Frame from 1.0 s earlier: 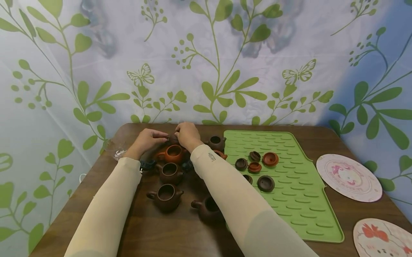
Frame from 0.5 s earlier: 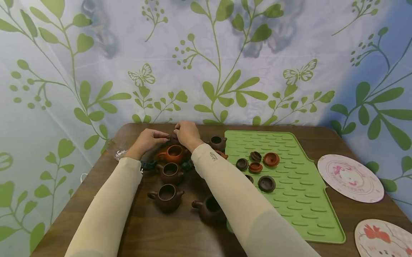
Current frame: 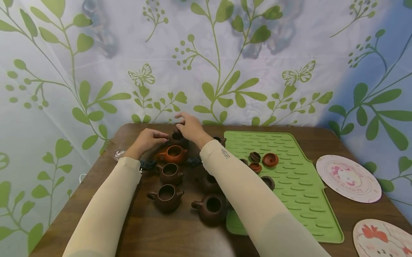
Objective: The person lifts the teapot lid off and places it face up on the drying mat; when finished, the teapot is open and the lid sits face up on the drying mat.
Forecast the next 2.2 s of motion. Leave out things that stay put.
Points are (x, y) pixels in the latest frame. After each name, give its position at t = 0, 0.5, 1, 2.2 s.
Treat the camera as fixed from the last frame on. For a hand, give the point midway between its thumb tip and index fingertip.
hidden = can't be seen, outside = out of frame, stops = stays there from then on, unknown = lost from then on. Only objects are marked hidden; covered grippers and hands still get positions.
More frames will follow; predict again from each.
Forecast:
dark brown clay teapot lid: (180, 121) (195, 122) (226, 126) (233, 153)
right hand: (178, 121) (193, 116) (225, 126) (234, 155)

